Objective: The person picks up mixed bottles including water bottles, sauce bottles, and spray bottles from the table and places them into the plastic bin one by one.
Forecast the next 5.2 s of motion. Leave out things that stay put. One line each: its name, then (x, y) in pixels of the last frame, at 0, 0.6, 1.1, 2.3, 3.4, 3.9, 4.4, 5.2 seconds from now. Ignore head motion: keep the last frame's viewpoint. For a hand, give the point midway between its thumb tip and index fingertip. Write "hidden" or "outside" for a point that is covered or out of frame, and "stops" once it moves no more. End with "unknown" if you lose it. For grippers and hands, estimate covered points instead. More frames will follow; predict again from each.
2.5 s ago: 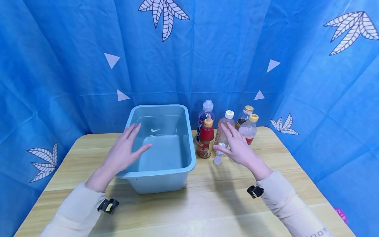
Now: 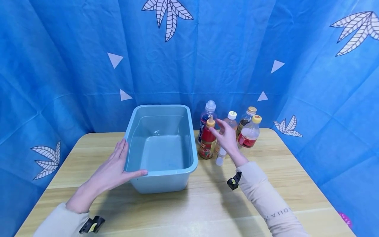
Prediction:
red sauce bottle with yellow nozzle cap: (208, 140) (208, 140) (208, 140) (207, 137) (209, 121) (206, 113) (198, 106) (178, 104)
right hand: (211, 123) (208, 123) (207, 122) (208, 117) (209, 96) (206, 85) (197, 78) (176, 76)

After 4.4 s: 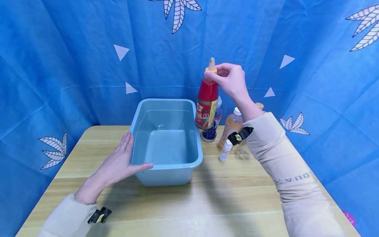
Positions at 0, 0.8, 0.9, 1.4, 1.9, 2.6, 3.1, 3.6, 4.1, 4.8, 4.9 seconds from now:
red sauce bottle with yellow nozzle cap: (207, 101) (186, 98) (183, 98) (172, 101) (167, 109) (162, 114) (158, 119) (156, 122) (154, 125) stops
right hand: (206, 71) (183, 69) (181, 70) (170, 75) (164, 84) (158, 93) (153, 99) (152, 103) (149, 105) stops

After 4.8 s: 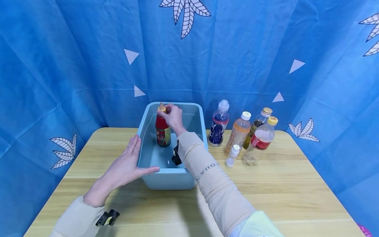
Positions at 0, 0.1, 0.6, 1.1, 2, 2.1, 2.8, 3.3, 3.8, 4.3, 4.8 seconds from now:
right hand: (157, 109) (158, 109) (157, 110) (157, 105) (160, 92) (161, 90) (169, 92) (183, 98) (203, 108) (217, 121) (227, 134)

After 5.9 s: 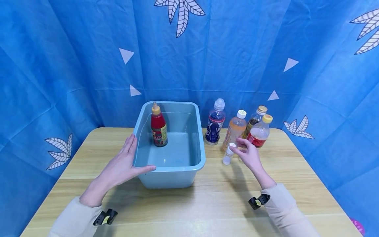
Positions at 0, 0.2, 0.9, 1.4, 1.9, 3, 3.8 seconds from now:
small clear bottle with white cap: (229, 154) (229, 154) (229, 153) (229, 153) (229, 153) (223, 150) (217, 146)
right hand: (232, 143) (231, 144) (231, 145) (231, 145) (231, 145) (226, 141) (221, 136)

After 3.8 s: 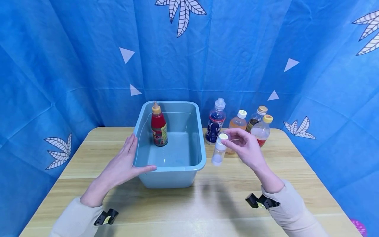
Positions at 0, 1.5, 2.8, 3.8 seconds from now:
small clear bottle with white cap: (220, 149) (195, 133) (171, 117) (164, 121)
right hand: (222, 137) (194, 117) (167, 101) (160, 107)

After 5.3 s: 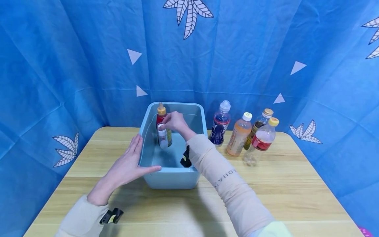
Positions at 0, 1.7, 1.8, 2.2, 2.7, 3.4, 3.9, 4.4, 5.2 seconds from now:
small clear bottle with white cap: (163, 136) (162, 143) stops
right hand: (157, 126) (157, 133) (157, 133) (157, 135) (158, 137) (157, 134) (155, 129) (155, 123) (161, 112)

